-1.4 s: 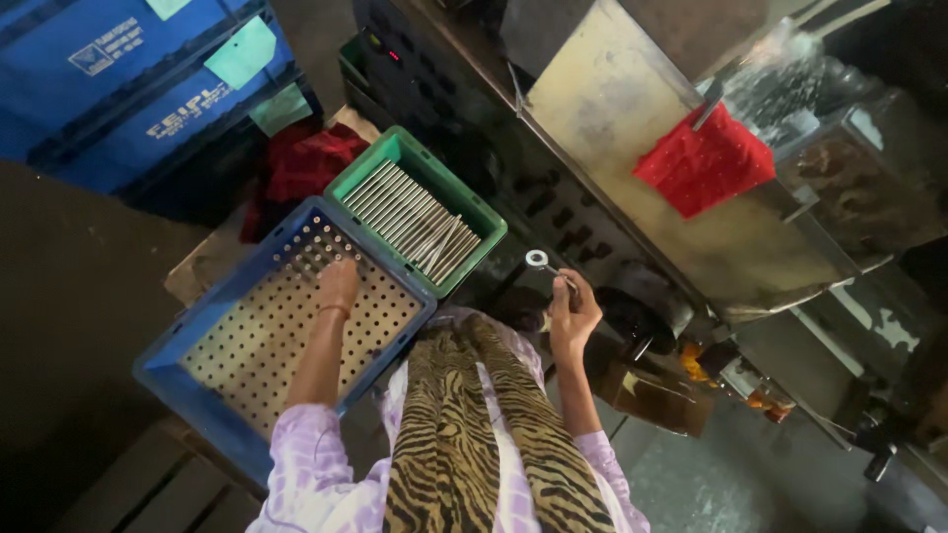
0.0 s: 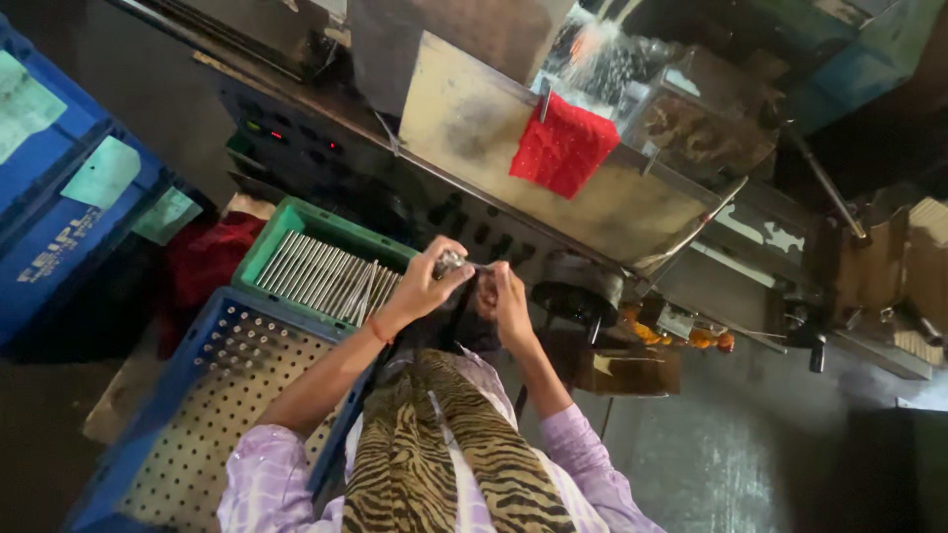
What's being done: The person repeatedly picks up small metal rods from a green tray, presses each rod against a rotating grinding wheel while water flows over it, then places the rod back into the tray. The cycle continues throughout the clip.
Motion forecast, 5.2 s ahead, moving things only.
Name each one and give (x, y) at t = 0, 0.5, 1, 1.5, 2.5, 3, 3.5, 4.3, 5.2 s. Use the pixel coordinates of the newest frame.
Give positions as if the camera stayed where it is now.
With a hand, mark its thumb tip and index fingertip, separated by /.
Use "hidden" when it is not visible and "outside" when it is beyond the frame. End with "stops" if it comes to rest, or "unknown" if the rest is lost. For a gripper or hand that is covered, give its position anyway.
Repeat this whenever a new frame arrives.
metal ring clamp with screw stem: (450, 262) (470, 270) (495, 254) (537, 223) (614, 11) (607, 9) outside outside outside
long metal tailstock lever: (827, 185) (827, 185) (827, 185) (827, 185) (833, 169) (817, 176) stops
small steel rod: hidden hidden hidden hidden hidden (619, 8) (635, 19) (609, 12) (607, 4)
small steel rod: (438, 275) (455, 282) (460, 287) (499, 265) (607, 61) (599, 57) (612, 47) (601, 28) (602, 20)
left hand: (470, 269)/(461, 255) (495, 276)/(481, 267) (511, 264)/(506, 263) (565, 230)/(552, 230) outside outside outside outside outside
right hand: (504, 268)/(487, 282) (499, 289)/(509, 286) (512, 305)/(519, 318) (576, 266)/(589, 274) (874, 169)/(864, 189) (867, 189)/(852, 209) (880, 180)/(863, 202) (881, 182)/(859, 204) (868, 189)/(852, 208)

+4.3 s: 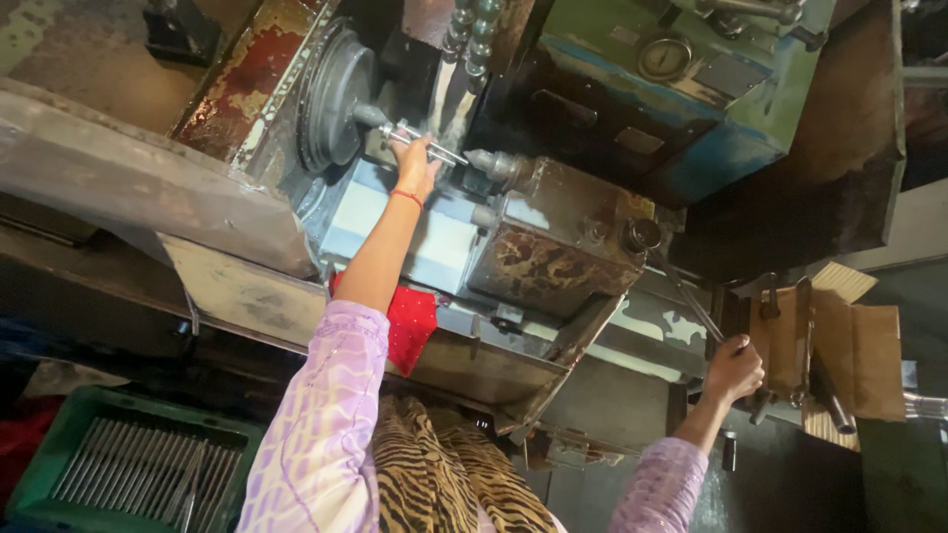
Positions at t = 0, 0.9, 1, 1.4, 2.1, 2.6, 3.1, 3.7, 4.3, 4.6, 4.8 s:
metal ring clamp with screw stem: (400, 130) (389, 128) (391, 129) (391, 127) (381, 145) (381, 145) hidden hidden hidden hidden hidden
metal ring clamp with screw stem: (388, 133) (377, 136) (377, 136) (380, 135) (279, 349) (142, 488) outside outside (249, 530) outside outside
long metal tailstock lever: (692, 301) (687, 300) (685, 301) (699, 320) stops
small steel rod: (422, 148) (414, 145) (413, 145) (416, 151) (284, 342) (133, 505) outside outside hidden hidden hidden
left hand: (432, 126)/(405, 113) (423, 120)/(390, 110) (423, 120)/(390, 109) (411, 100)/(387, 103) (302, 354)/(279, 349) (159, 466)/(153, 504) outside outside outside outside outside
right hand: (750, 328)/(732, 345) (736, 338)/(725, 350) (734, 341)/(725, 350) (734, 380)/(728, 388) (540, 456)/(533, 446) (166, 494)/(168, 506) (115, 530)/outside outside outside/(282, 526) outside outside

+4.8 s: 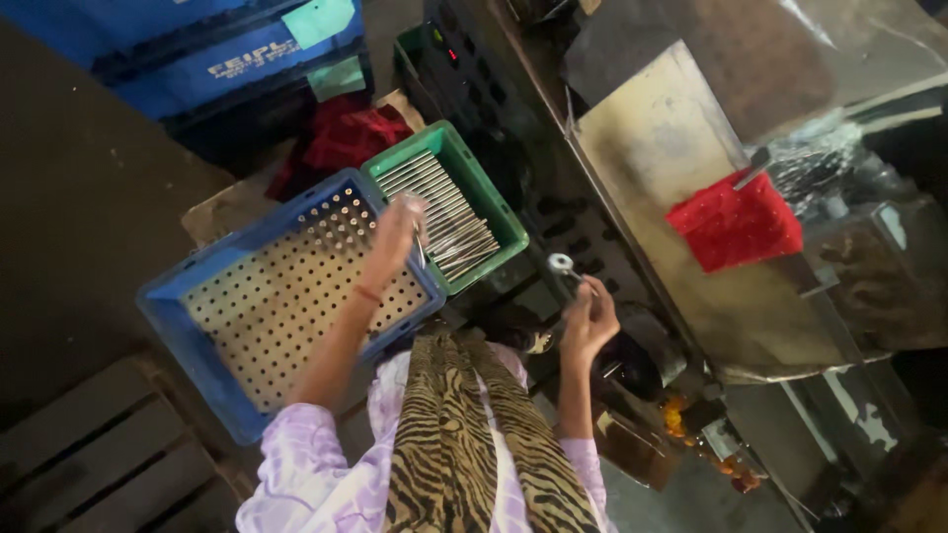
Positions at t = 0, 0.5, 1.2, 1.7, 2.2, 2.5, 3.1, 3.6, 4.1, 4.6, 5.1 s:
metal ring clamp with screw stem: (561, 265) (540, 243) (558, 259) (582, 297) (609, 297) (590, 290) (455, 261) (487, 229) (795, 203) (873, 119) (858, 116)
small steel rod: (416, 237) (527, 255) (522, 288) (568, 305) (567, 335) (547, 325) (458, 281) (485, 259) (740, 229) (861, 164) (848, 157)
left hand: (416, 202)/(428, 207) (548, 249)/(548, 229) (581, 271)/(572, 268) (609, 320)/(600, 305) (634, 317)/(620, 310) (616, 308)/(599, 305) (460, 227)/(454, 242) (491, 195)/(486, 214) (806, 209)/(794, 208) (923, 113)/(899, 109) (895, 112)/(883, 105)
right hand: (584, 286)/(585, 277) (576, 271)/(565, 264) (584, 289)/(587, 286) (604, 337)/(606, 325) (621, 359)/(642, 374) (602, 342)/(616, 355) (596, 338)/(590, 356) (729, 290)/(733, 283) (770, 300)/(763, 294) outside outside

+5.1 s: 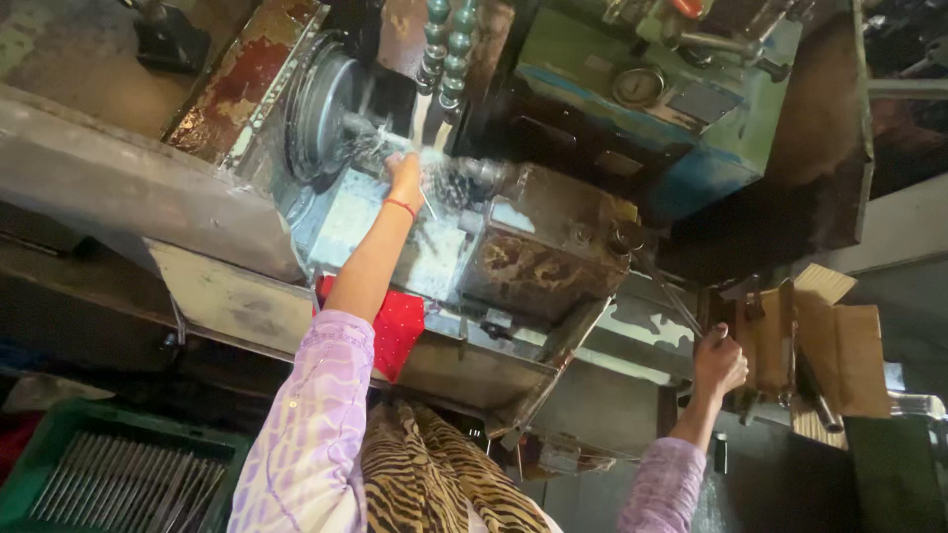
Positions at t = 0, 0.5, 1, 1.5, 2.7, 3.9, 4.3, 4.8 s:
metal ring clamp with screw stem: (381, 136) (381, 136) (381, 136) (381, 136) (411, 124) (379, 138) (360, 92) (259, 306)
metal ring clamp with screw stem: (398, 163) (396, 160) (396, 160) (396, 159) (401, 130) (383, 131) (375, 141) (366, 153)
long metal tailstock lever: (675, 301) (677, 300) (677, 301) (677, 302) (676, 300) (674, 303) (686, 322) (686, 322)
small steel rod: hidden hidden hidden hidden (439, 149) (409, 151) (399, 130) (257, 309)
small steel rod: (424, 197) (423, 199) (422, 195) (423, 195) (433, 158) (420, 148) stops
left hand: (419, 143)/(410, 140) (418, 145)/(408, 140) (419, 146)/(408, 138) (417, 144)/(403, 132) (437, 125)/(420, 113) (409, 121)/(384, 114) (385, 86)/(380, 93) (279, 318)/(276, 342)
right hand: (723, 314)/(718, 336) (726, 314)/(715, 338) (728, 315)/(713, 339) (726, 315)/(716, 338) (726, 314)/(719, 333) (711, 325)/(714, 334) (650, 429)/(638, 420) (558, 481)/(547, 469)

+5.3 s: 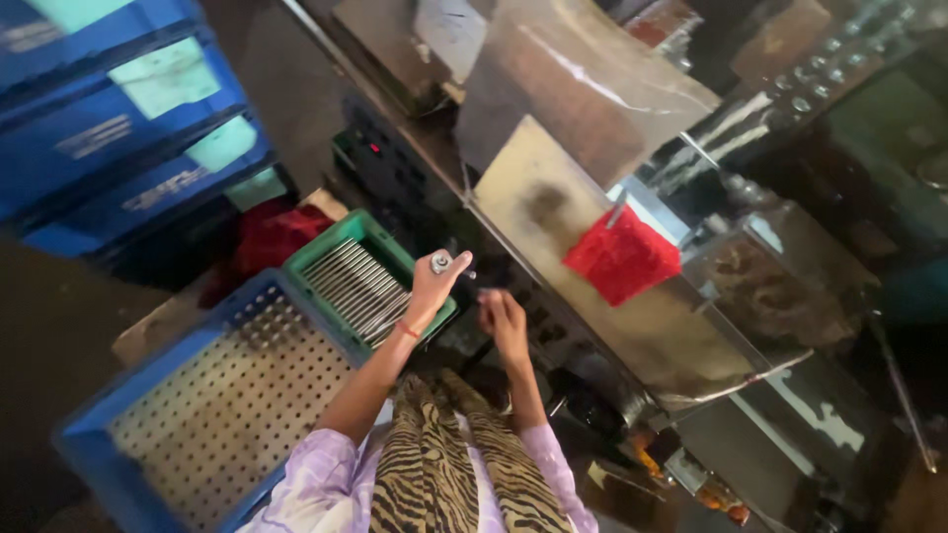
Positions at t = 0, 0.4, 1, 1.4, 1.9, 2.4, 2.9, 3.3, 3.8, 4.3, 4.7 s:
metal ring clamp with screw stem: (441, 262) (383, 301) (366, 281) (473, 272) (489, 339) (437, 331) (415, 314) (440, 324) (447, 326) (469, 336) (478, 339)
small steel rod: (438, 268) (375, 308) (364, 292) (370, 343) hidden hidden hidden hidden hidden hidden hidden
small steel rod: hidden hidden hidden hidden (235, 347) (256, 326) (403, 348) (422, 332) (433, 336) (443, 354) (447, 375)
left hand: (468, 255)/(450, 276) (402, 287)/(383, 308) (381, 273)/(384, 282) (390, 348)/(398, 338) (248, 346)/(251, 348) (262, 316)/(269, 305) (424, 319)/(423, 299) (445, 339)/(443, 322) (468, 337)/(460, 326) (485, 351)/(482, 344) (491, 349)/(491, 341)
right hand: (495, 293)/(482, 301) (431, 288)/(425, 305) (393, 287)/(395, 280) (496, 295)/(497, 290) (506, 356)/(512, 351) (459, 345)/(461, 337) (450, 329)/(447, 321) (492, 328)/(471, 349) (481, 351)/(486, 341) (493, 360)/(498, 356) (502, 390)/(504, 393)

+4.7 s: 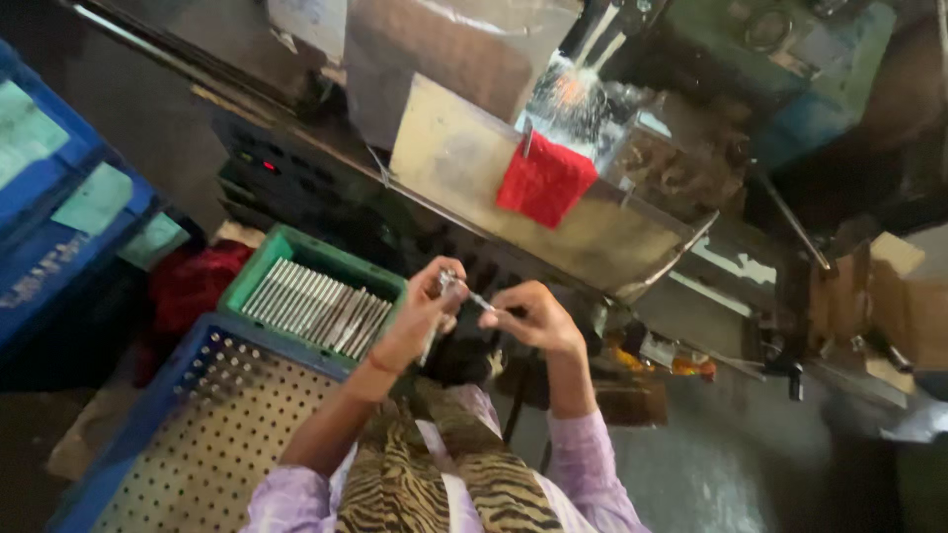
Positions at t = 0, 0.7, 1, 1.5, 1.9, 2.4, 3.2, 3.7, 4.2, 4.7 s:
metal ring clamp with screw stem: (450, 281) (452, 288) (411, 276) (442, 214) (586, 126) (591, 60) (577, 64) stops
long metal tailstock lever: (792, 222) (792, 222) (792, 222) (792, 222) (792, 222) (794, 205) (787, 203) stops
small steel rod: (434, 326) (434, 319) (393, 329) (427, 260) (558, 165) (601, 94) (588, 98) (591, 95) (589, 98) (591, 87)
left hand: (465, 286)/(462, 280) (465, 291)/(461, 290) (405, 268)/(400, 277) (453, 213)/(448, 211) (599, 132)/(598, 134) (613, 43)/(602, 47) (597, 50)/(583, 51) (600, 39)/(593, 47) (595, 46)/(590, 50) (594, 40)/(587, 36)
right hand: (489, 319)/(491, 321) (487, 318)/(491, 324) (491, 384)/(490, 361) (476, 325)/(489, 308) (600, 249)/(599, 246) (829, 202)/(823, 226) (836, 208)/(824, 233) (838, 206)/(826, 229) (839, 207)/(823, 232) (832, 210)/(820, 233)

